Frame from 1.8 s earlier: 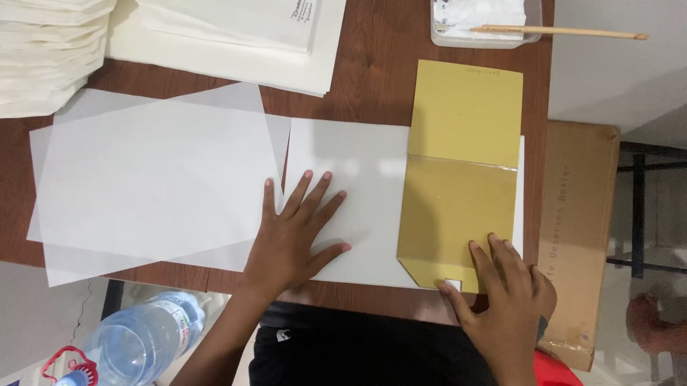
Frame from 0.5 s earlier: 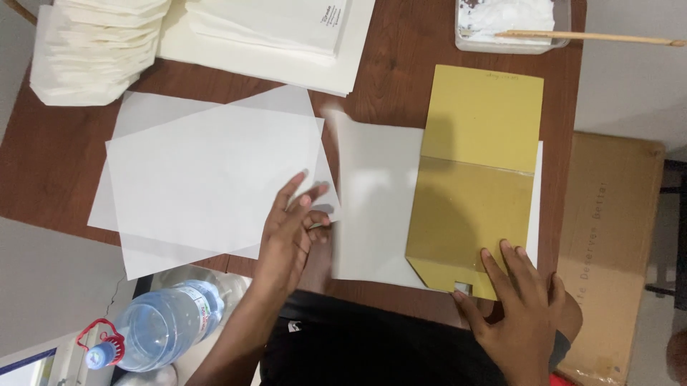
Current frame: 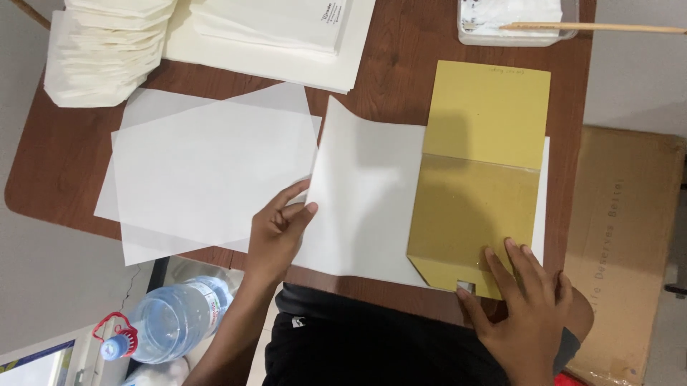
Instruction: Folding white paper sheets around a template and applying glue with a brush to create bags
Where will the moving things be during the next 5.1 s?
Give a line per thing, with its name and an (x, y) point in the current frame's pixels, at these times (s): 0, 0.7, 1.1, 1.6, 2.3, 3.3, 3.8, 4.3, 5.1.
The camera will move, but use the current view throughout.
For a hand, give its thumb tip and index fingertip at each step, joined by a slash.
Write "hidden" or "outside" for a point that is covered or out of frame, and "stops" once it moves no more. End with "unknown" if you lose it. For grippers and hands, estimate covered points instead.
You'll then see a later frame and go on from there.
yellow cardboard template: (480, 177) (480, 177) (480, 177) (480, 177) (480, 177) (480, 177) (480, 177) (480, 177) (458, 215)
white paper sheet: (386, 204) (397, 201) (393, 204) (394, 202) (414, 195) (484, 213) (512, 255) (356, 216) (337, 246)
white paper sheet: hidden hidden hidden (366, 188) (325, 184) (214, 171) (221, 168) stops
left hand: (313, 205)/(312, 181) (369, 233)/(368, 202) (367, 234)/(369, 211) (375, 240)/(369, 214) (276, 195)/(279, 166) (91, 198)/(84, 171) (350, 293)/(329, 238) (321, 282)/(274, 261) (329, 302)/(359, 295)
right hand: (459, 291)/(486, 253) (376, 290)/(390, 258) (359, 280)/(373, 252) (372, 263)/(392, 239) (455, 242)/(464, 229) (606, 277)/(624, 272) (660, 346)/(661, 319) (421, 336)/(415, 290) (461, 320)/(471, 312)

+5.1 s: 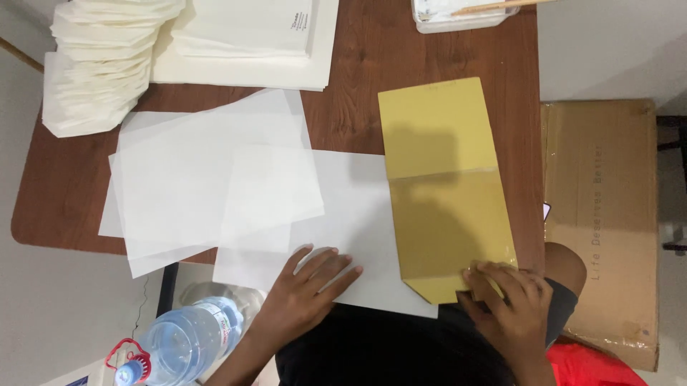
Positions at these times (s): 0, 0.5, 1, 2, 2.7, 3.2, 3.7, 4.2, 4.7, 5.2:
yellow cardboard template: (443, 188) (558, 171) (665, 156) (441, 138) (440, 138) (445, 139) (451, 137) (451, 136) (455, 131) (455, 131)
white paper sheet: (333, 228) (358, 204) (405, 209) (394, 204) stops
left hand: (331, 280)/(358, 269) (397, 297)/(406, 271) (480, 263)/(503, 232) (388, 220)/(373, 173) (388, 225)/(375, 177) (387, 227)/(375, 178) (384, 228)/(374, 179) (384, 227)/(374, 178) (385, 226)/(374, 178) (324, 242)/(311, 224)

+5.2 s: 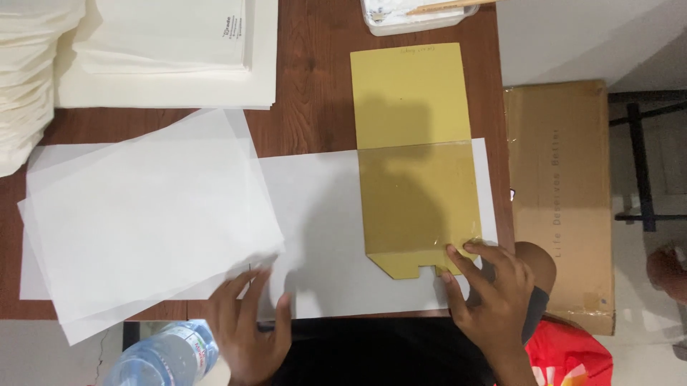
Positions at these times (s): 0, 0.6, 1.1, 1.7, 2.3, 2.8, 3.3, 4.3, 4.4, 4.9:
white paper sheet: (357, 231) (342, 228) (401, 213) (429, 223) (419, 223) (418, 225) (408, 230) (399, 232) stops
left hand: (288, 291)/(271, 271) (353, 330)/(268, 280) (409, 300)/(413, 289) (462, 324)/(470, 261) (380, 216)/(384, 188) (381, 224)/(388, 188) (377, 229)/(381, 198) (383, 229)/(390, 184) (385, 235)/(391, 183) (386, 270)/(392, 184)
right hand: (447, 269)/(448, 251) (448, 267)/(449, 251) (458, 275)/(461, 255) (536, 302)/(496, 245) (435, 238)/(437, 203) (463, 210)/(470, 183) (469, 194)/(481, 174) (433, 214)/(437, 198) (428, 212)/(423, 196) (401, 230)/(415, 179)

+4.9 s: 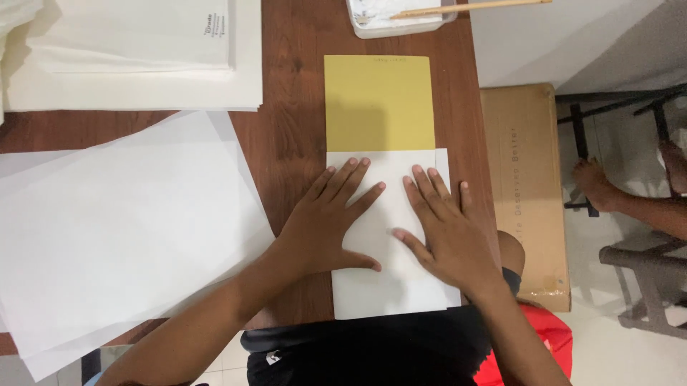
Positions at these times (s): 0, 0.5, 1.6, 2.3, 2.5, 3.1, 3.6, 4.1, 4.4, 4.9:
left hand: (383, 270)/(384, 186) (382, 271)/(383, 185) (390, 271)/(393, 184) (390, 273)/(390, 187) (389, 274)/(390, 187) (369, 296)/(383, 193) (336, 377)/(380, 262) outside/(355, 304) (346, 277)/(342, 192) (331, 345)/(358, 240)
right hand: (395, 231)/(405, 180) (424, 201)/(418, 170) (455, 211)/(438, 185) (427, 216)/(429, 190) (434, 212)/(427, 188) (386, 223)/(393, 170) (385, 240)/(396, 167) (389, 239)/(394, 169) stops

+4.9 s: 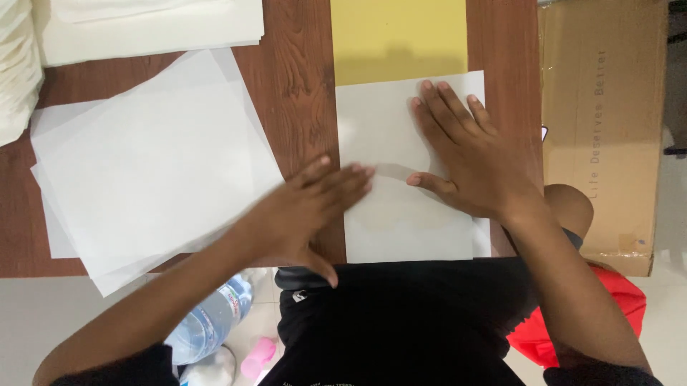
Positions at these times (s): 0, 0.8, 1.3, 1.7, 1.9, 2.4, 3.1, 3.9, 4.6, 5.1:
white paper sheet: (413, 169) (409, 178) (406, 179) (411, 178) (412, 179) (410, 176) (399, 180) (394, 179) stops
left hand: (339, 287)/(370, 184) (413, 157)/(429, 108) (437, 144)/(430, 88) (445, 143)/(435, 83) (444, 141)/(445, 87) (446, 148)/(436, 88) (443, 146)/(439, 90) (440, 137)/(443, 90) stops
right hand: (407, 180)/(416, 101) (429, 144)/(418, 103) (471, 225)/(484, 206) (466, 221)/(485, 204) (476, 209)/(491, 187) (485, 196)/(499, 167) (462, 166)/(468, 163) (447, 239)/(467, 208) (467, 252)/(451, 232) (452, 287)/(439, 264)

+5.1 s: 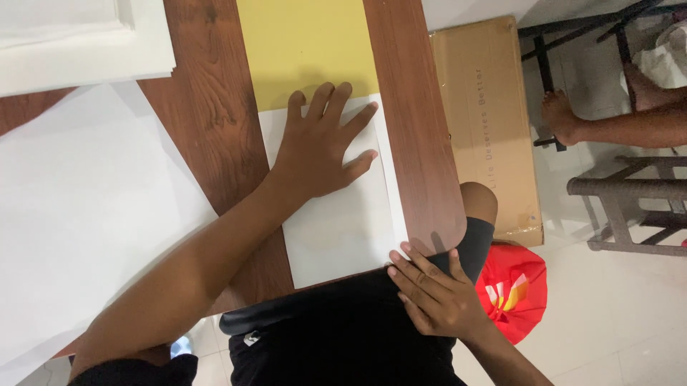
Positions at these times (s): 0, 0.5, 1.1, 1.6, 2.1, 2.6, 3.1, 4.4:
left hand: (373, 151)/(369, 108) (369, 152)/(370, 112) (367, 151)/(370, 112) (370, 150)/(366, 105) (358, 130)/(364, 103) (360, 132)/(356, 106) (357, 137)/(360, 103) (366, 141)/(365, 107)
right hand: (405, 288)/(389, 269) (429, 238)/(407, 211) (399, 261)/(380, 215) (409, 298)/(381, 262) (402, 194)/(386, 154) (376, 211)/(392, 142) (388, 236)/(390, 183) (402, 173)/(408, 175)

